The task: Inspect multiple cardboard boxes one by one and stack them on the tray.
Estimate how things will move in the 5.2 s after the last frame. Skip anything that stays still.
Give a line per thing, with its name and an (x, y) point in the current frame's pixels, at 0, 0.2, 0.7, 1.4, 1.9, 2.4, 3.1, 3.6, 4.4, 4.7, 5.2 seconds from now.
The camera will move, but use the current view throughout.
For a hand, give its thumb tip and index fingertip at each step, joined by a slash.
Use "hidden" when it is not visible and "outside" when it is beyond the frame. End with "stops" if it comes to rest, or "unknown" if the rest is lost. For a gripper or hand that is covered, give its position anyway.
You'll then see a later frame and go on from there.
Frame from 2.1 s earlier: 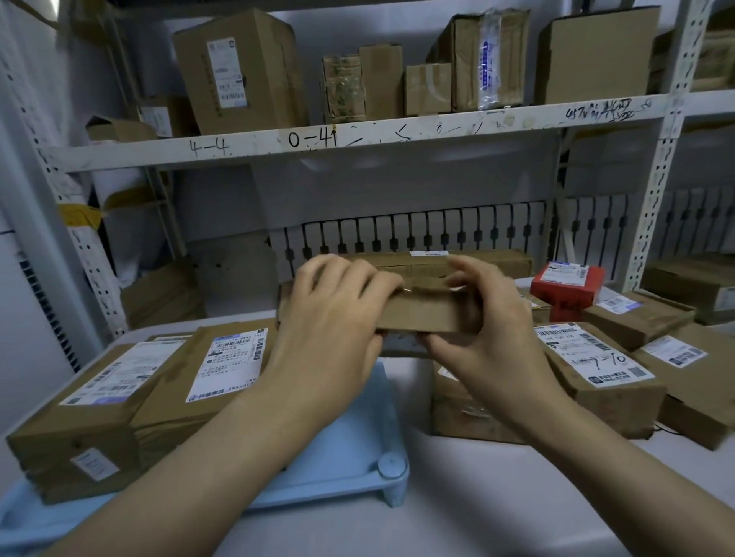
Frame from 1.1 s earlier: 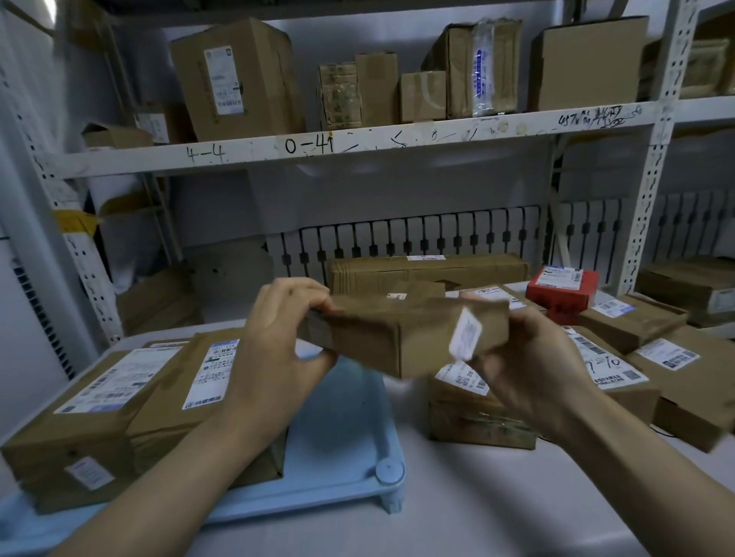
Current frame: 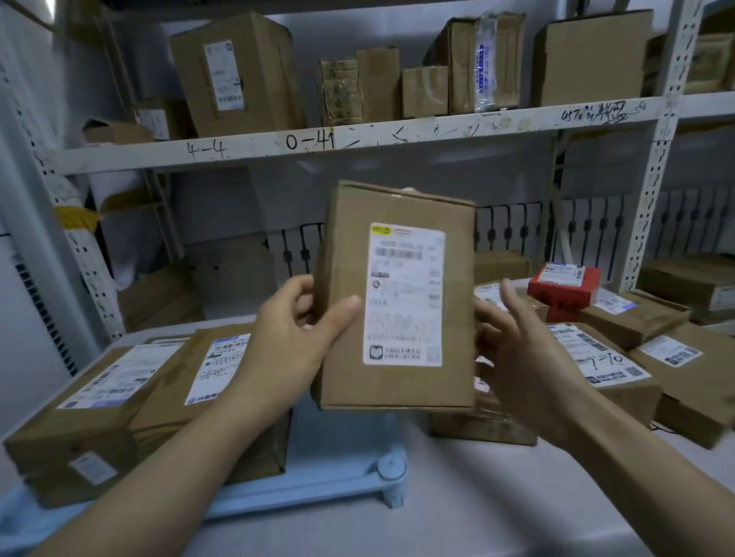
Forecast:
flat cardboard box with yellow-marked label: (400, 299) (393, 317) (319, 319) (30, 352) (24, 387) (36, 391) (134, 379) stops
small taped cardboard box with red print and slanted label: (480, 416) (480, 416) (480, 416) (480, 416) (480, 416) (480, 416) (480, 416) (503, 389) (477, 354) (457, 350) (455, 364)
left hand: (358, 300)/(345, 284) (343, 297)/(350, 304) (288, 296)/(311, 305) (12, 343)/(50, 339) (14, 377)/(42, 373) (16, 387)/(41, 386) (289, 344)/(296, 339) (448, 374)/(442, 387) (431, 350)/(429, 357) (409, 373)/(414, 357) (402, 408)/(397, 351)
right hand: (494, 280)/(445, 301) (439, 317)/(423, 324) (389, 295)/(378, 313) (155, 314)/(163, 330) (143, 345)/(147, 351) (120, 363)/(130, 344) (356, 367)/(343, 361) (513, 404)/(512, 381) (507, 381)/(501, 355) (481, 368)/(465, 373) (483, 411)/(467, 371)

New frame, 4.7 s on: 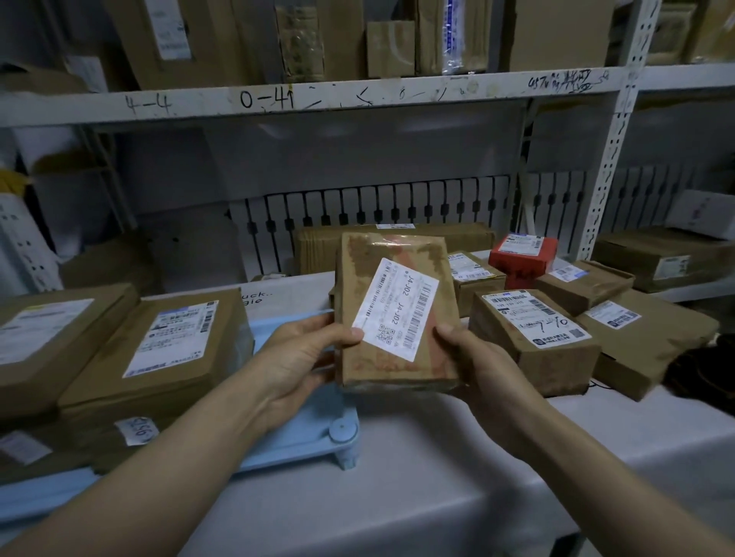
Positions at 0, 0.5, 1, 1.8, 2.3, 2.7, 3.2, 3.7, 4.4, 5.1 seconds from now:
small taped cardboard box with red print and slanted label: (396, 310) (401, 323) (404, 321) (388, 308) (381, 304) (390, 317) (384, 307) (380, 308) (370, 299) (377, 308)
left hand: (361, 339)/(367, 323) (351, 373)/(351, 318) (338, 381)/(346, 314) (340, 355)/(323, 293) (340, 316)/(307, 228) (349, 347)/(363, 264) (345, 345)/(350, 276) (328, 348)/(326, 287) (336, 327)/(295, 238) (352, 341)/(354, 274)
right hand: (433, 332)/(418, 337) (432, 373)/(421, 336) (431, 390)/(418, 335) (410, 371)/(418, 321) (409, 353)/(433, 301) (406, 353)/(415, 284) (397, 339)/(429, 250) (416, 351)/(430, 273) (386, 343)/(413, 277) (377, 351)/(405, 247)

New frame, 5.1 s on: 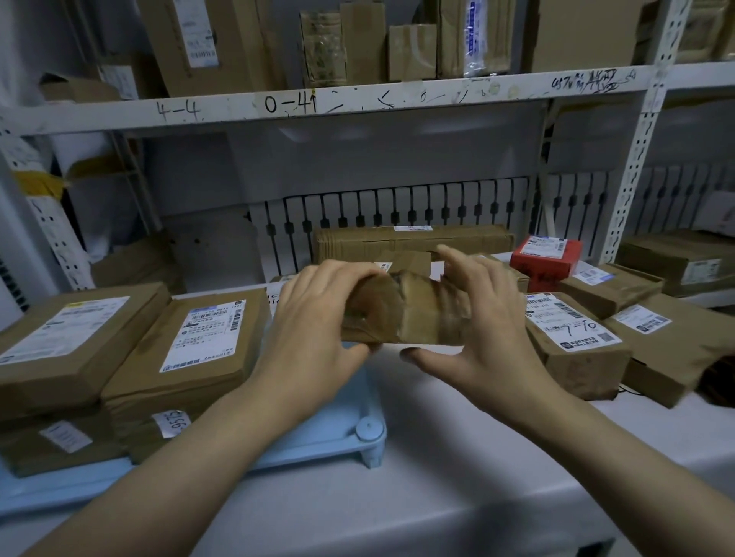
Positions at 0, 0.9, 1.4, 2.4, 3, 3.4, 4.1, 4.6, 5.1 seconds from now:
small taped cardboard box with red print and slanted label: (402, 309) (400, 301) (399, 292) (393, 316) (379, 304) (370, 279) (219, 295) (192, 308) (192, 308)
left hand: (381, 341)/(384, 275) (372, 346)/(373, 251) (365, 340)/(341, 268) (349, 331)/(346, 313) (372, 295)/(348, 292) (273, 243)/(324, 278) (105, 296)/(147, 293) (146, 303)/(93, 279) (387, 295)/(369, 275)
right hand: (407, 351)/(435, 249) (426, 339)/(447, 269) (429, 325)/(476, 252) (468, 309)/(438, 310) (453, 283)/(424, 297) (410, 274)/(390, 271) (224, 276)/(222, 282) (292, 282)/(296, 298) (434, 302)/(436, 311)

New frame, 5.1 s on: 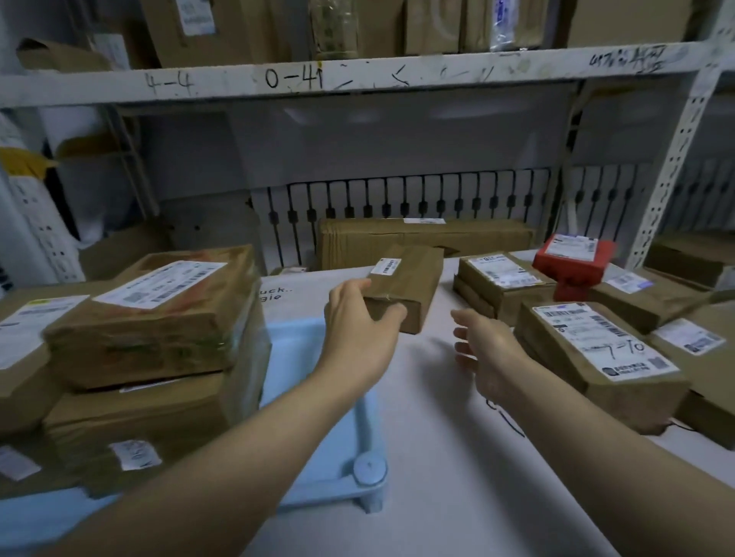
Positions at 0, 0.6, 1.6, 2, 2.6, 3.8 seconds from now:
long cardboard box with clear tape and small barcode label: (404, 284) (410, 284) (434, 317) (431, 334) (452, 291) (440, 314)
left hand: (398, 302)/(377, 277) (410, 283)/(392, 302) (418, 330)/(407, 314) (420, 375)/(391, 321) (394, 378)/(380, 322) (385, 359)/(412, 260)
right hand: (451, 309)/(452, 318) (438, 287)/(440, 296) (504, 300)/(479, 316) (474, 336)/(449, 323) (475, 374)/(466, 302) (465, 362)/(473, 288)

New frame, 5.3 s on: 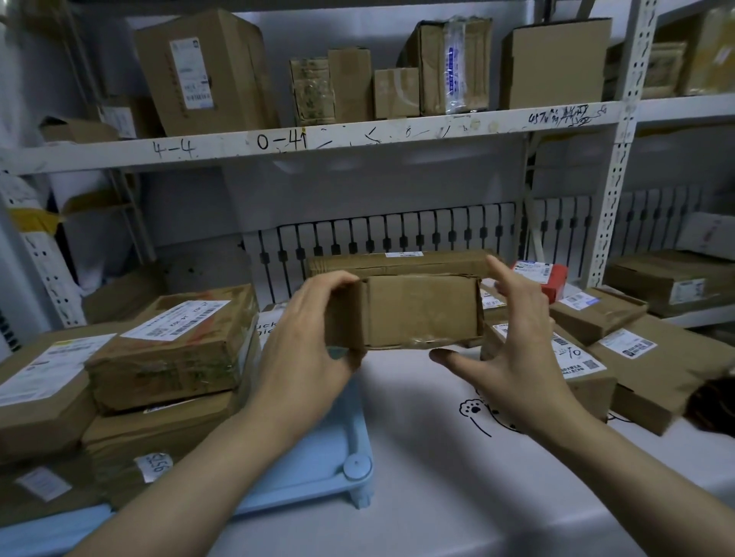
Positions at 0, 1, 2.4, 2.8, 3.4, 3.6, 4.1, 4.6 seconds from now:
long cardboard box with clear tape and small barcode label: (408, 311) (406, 324) (400, 313) (397, 308) (388, 364) (389, 357) (414, 357) (365, 308)
left hand: (368, 348)/(359, 281) (393, 382)/(393, 278) (342, 356)/(342, 300) (351, 360)/(327, 303) (335, 371)/(343, 334) (335, 380)/(346, 337) (348, 369)/(355, 311) (338, 297)/(335, 295)
right hand: (432, 353)/(485, 256) (426, 358)/(423, 295) (437, 354)/(480, 261) (432, 337)/(440, 291) (455, 369)/(420, 354) (455, 367)/(417, 347) (478, 314)/(449, 330) (425, 340)/(408, 297)

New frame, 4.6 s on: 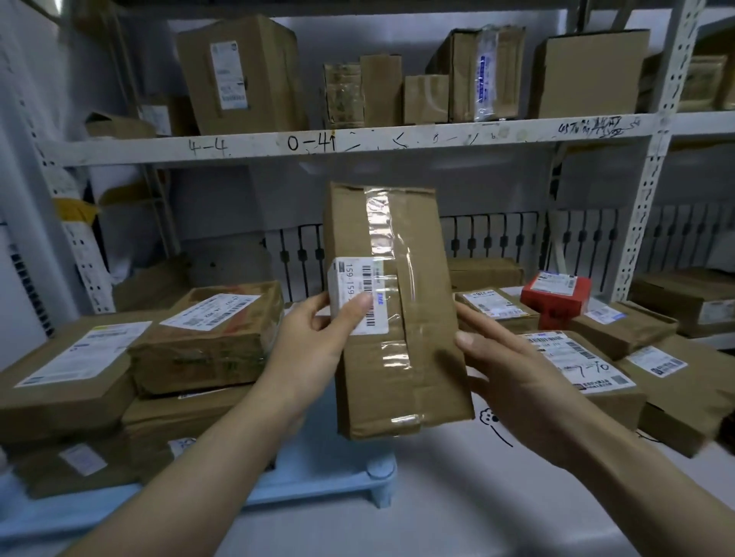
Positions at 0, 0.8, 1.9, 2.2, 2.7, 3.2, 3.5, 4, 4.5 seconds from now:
long cardboard box with clear tape and small barcode label: (394, 310) (201, 269) (64, 342) (76, 331) stops
cardboard box with label marked 7-10: (580, 377) (580, 377) (580, 377) (580, 377) (580, 377) (580, 377) (580, 377) (604, 377) (554, 363)
left hand: (373, 297)/(366, 295) (145, 251)/(169, 263) (27, 315)/(26, 336) (13, 246)/(18, 239) (297, 264)/(304, 255) (399, 411)/(383, 384) (419, 393)/(407, 373) (508, 387)/(503, 402) (477, 352)/(469, 364)
right hand: (457, 344)/(439, 301) (224, 243)/(220, 260) (59, 341)/(66, 336) (116, 327)/(109, 305) (371, 352)/(353, 349) (418, 400)/(410, 394) (463, 364)/(462, 341) (538, 374)/(579, 337) (505, 342)/(516, 315)

